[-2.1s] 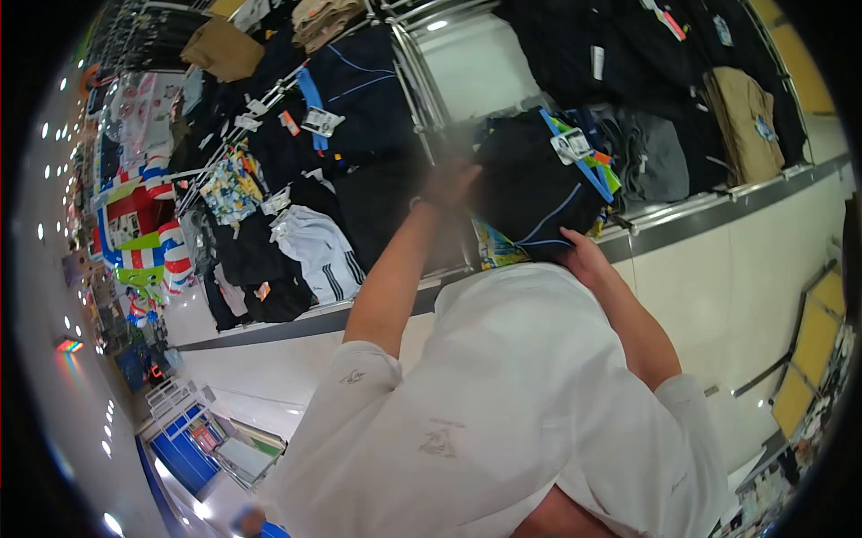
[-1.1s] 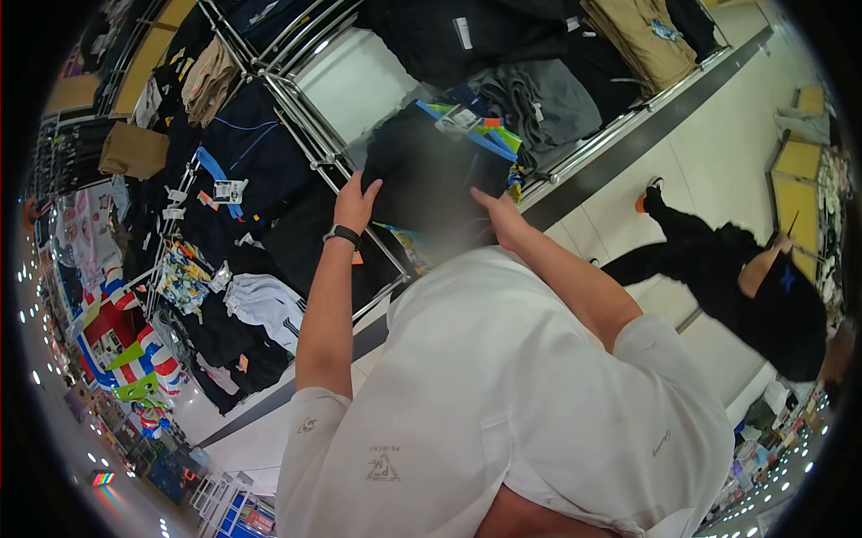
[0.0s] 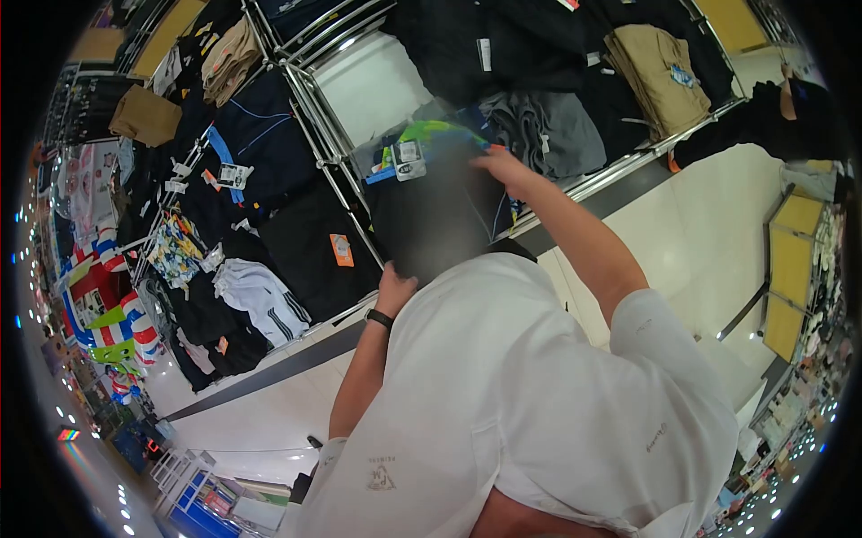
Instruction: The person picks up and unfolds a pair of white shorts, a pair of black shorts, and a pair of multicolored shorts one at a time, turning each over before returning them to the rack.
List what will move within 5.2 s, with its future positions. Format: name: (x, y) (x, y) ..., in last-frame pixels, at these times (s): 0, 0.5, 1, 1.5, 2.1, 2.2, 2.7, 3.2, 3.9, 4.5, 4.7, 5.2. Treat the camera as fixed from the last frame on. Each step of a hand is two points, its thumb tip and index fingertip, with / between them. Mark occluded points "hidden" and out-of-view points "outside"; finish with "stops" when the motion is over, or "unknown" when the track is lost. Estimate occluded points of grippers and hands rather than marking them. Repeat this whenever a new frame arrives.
black shorts with blue waistband: (434, 213) (435, 202) (424, 205) (411, 190) (249, 144) (256, 139) stops
neon multicolored patterned shorts: hidden hidden hidden hidden (423, 191) (423, 191) (423, 191) (423, 191) (423, 191) (432, 192) (445, 195) (439, 189)
left hand: (413, 274)/(400, 262) (406, 233)/(401, 235) (405, 246)/(392, 245) (390, 225)/(397, 223) (267, 185)/(269, 186) (269, 182)/(275, 188) (252, 188)/(257, 191) (260, 193)/(258, 196) (255, 214)/(233, 216) (388, 240)/(367, 220) (410, 223)/(382, 200) (420, 221)/(411, 202)
right hand: (471, 161)/(470, 159) (453, 176)/(451, 175) (429, 168)/(431, 148) (402, 162)/(405, 148) (232, 121)/(226, 102) (241, 125)/(232, 103) (266, 106)/(276, 88) (257, 106)/(266, 71) (283, 166)/(278, 135) (479, 189)/(478, 151) (485, 183)/(487, 141) (502, 178)/(494, 151)

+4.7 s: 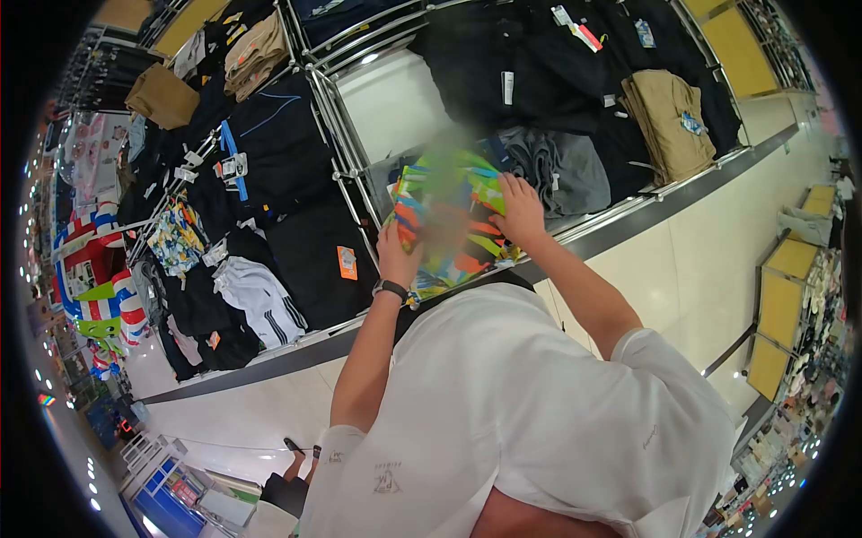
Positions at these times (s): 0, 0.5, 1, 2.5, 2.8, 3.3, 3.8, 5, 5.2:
neon multicolored patterned shorts: (455, 222) (452, 216) (445, 227) (448, 211) (446, 211) (436, 215) (444, 212) (446, 199) (436, 195)
left hand: (420, 246)/(395, 220) (433, 246)/(426, 227) (443, 281)/(434, 272) (464, 245)/(453, 226) (459, 252)/(449, 233) (443, 264)/(427, 242) (426, 262)/(418, 245) (425, 219)/(417, 184) (418, 213)/(411, 191)
right hand: (496, 215)/(503, 176) (512, 212)/(509, 186) (470, 244)/(482, 195) (493, 226)/(483, 190) (494, 211)/(482, 170) (453, 223)/(433, 185) (440, 212)/(423, 187) (462, 184)/(448, 168) (452, 197)/(431, 170)

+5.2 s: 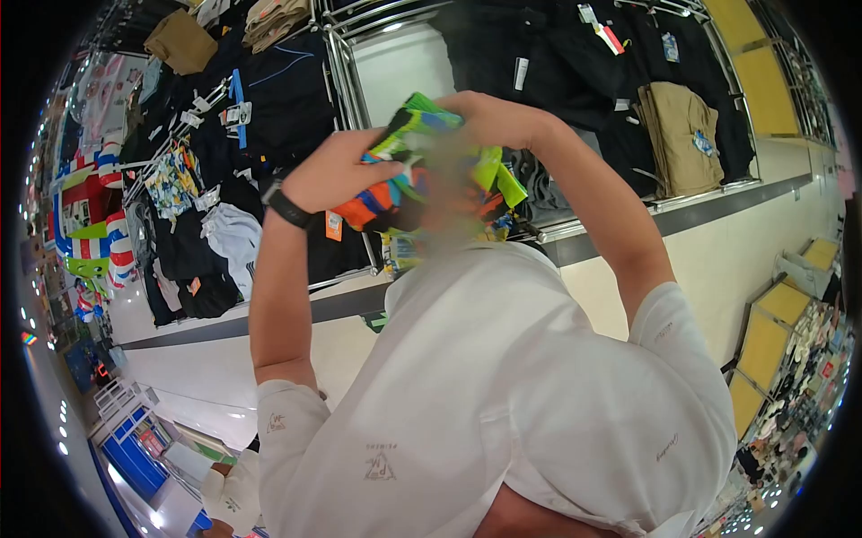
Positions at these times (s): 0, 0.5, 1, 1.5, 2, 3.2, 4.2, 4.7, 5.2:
neon multicolored patterned shorts: (424, 159) (355, 116) (448, 171) (447, 190) (444, 195) (448, 185) (439, 185) (433, 188) (428, 189)
left hand: (399, 169)/(397, 148) (241, 123)/(254, 90) (321, 230)/(337, 212) (356, 263)/(371, 249) (346, 260)/(348, 244) (345, 241)/(352, 230) (346, 221)/(337, 206) (340, 200)/(342, 200) (338, 203)/(345, 202)
right hand: (436, 158)/(422, 132) (467, 120)/(461, 118) (541, 199)/(524, 184) (532, 217)/(521, 207) (554, 223)/(547, 212) (547, 229)/(543, 226) (507, 96)/(501, 91) (478, 97)/(486, 106) (488, 109)/(481, 119)

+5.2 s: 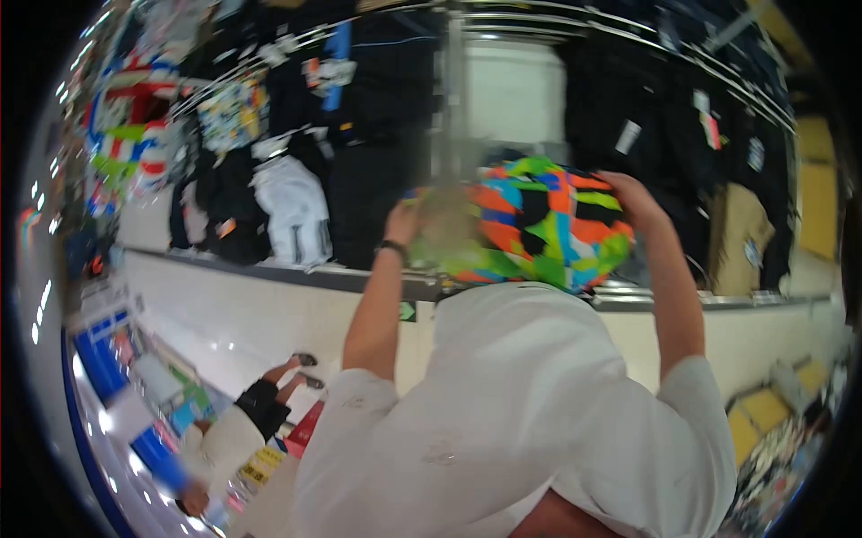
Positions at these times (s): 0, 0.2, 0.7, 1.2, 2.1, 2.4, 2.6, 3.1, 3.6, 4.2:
neon multicolored patterned shorts: (520, 225) (526, 226) (525, 230) (526, 236) (531, 222) (530, 220) (530, 220) (546, 226) (529, 242) (529, 243)
left hand: (419, 201)/(424, 202) (412, 205)/(416, 203) (407, 227)/(410, 215) (393, 260)/(397, 246) (419, 187)/(422, 188) (421, 183)/(418, 182) (432, 175)/(419, 165) (463, 179)/(460, 166) (442, 173)/(444, 171) (433, 181)/(437, 177)
right hand: (605, 174)/(594, 179) (601, 171)/(597, 175) (590, 180)/(590, 182) (624, 199)/(621, 191) (629, 172)/(623, 167) (619, 175)/(616, 171) (607, 190)/(605, 179) (614, 202)/(616, 180) (613, 210)/(612, 202) (625, 230)/(622, 225)

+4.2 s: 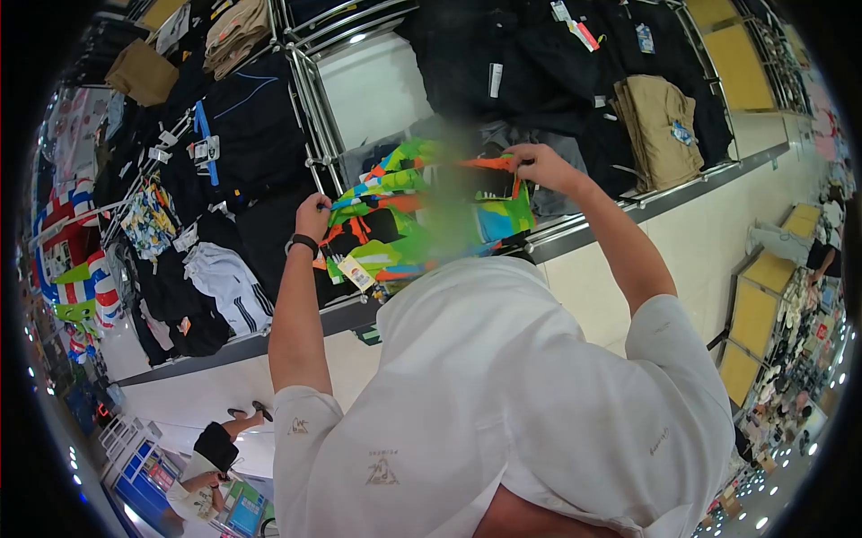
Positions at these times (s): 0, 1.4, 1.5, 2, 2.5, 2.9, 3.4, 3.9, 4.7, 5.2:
neon multicolored patterned shorts: (428, 226) (405, 197) (402, 190) (418, 225) (435, 220) (419, 212) (395, 197) (427, 233) (409, 215) (392, 187)
left hand: (323, 209)/(325, 204) (396, 214)/(376, 199) (421, 210)/(399, 197) (317, 244)/(314, 231) (336, 241)/(337, 239) (353, 232)/(340, 213) (451, 209)/(436, 178) (418, 230)/(414, 195) (343, 200)/(356, 197) (345, 174)/(344, 163)
right hand: (518, 170)/(514, 167) (417, 197)/(418, 189) (409, 196)/(405, 186) (517, 155)/(510, 148) (516, 160)/(520, 152) (476, 165)/(475, 142) (422, 194)/(424, 148) (409, 199)/(411, 191) (436, 168)/(420, 173) (426, 158)/(420, 138)

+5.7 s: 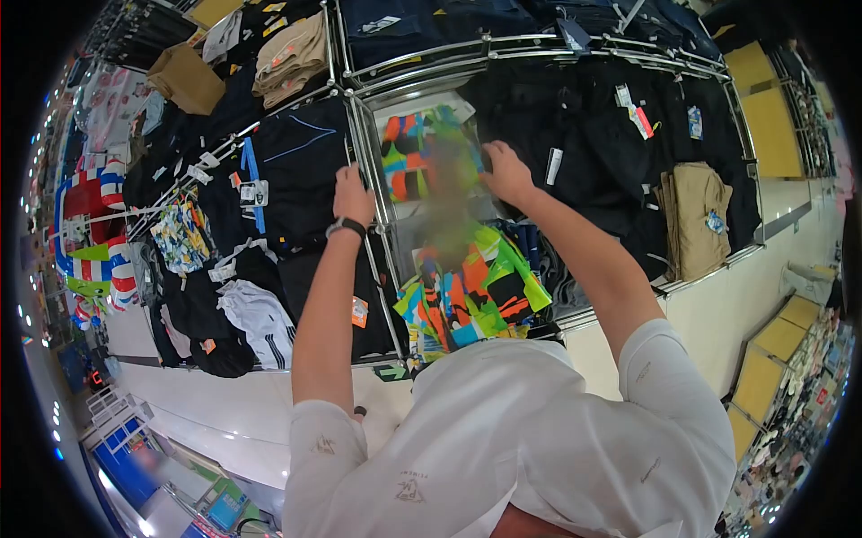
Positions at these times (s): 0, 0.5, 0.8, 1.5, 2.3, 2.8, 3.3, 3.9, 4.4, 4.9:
neon multicolored patterned shorts: (471, 289) (471, 289) (467, 289) (475, 308) (465, 327) (474, 293) (470, 296) (470, 311) (463, 324) (429, 340)
left hand: (370, 191)/(357, 164) (419, 215)/(412, 191) (423, 223)/(414, 210) (438, 285)/(420, 272) (408, 338)/(440, 336) (401, 321)/(386, 299) (419, 328)/(404, 313) (438, 311)/(453, 306) (439, 353)/(437, 335) (394, 389)/(385, 360)
right hand: (489, 168)/(488, 145) (500, 263)/(497, 239) (528, 286)/(529, 255) (507, 325)/(507, 317) (493, 313)/(476, 293) (549, 287)/(534, 269) (529, 292)/(533, 270) (469, 312)/(473, 293) (498, 325)/(496, 306) (508, 276)/(498, 278)

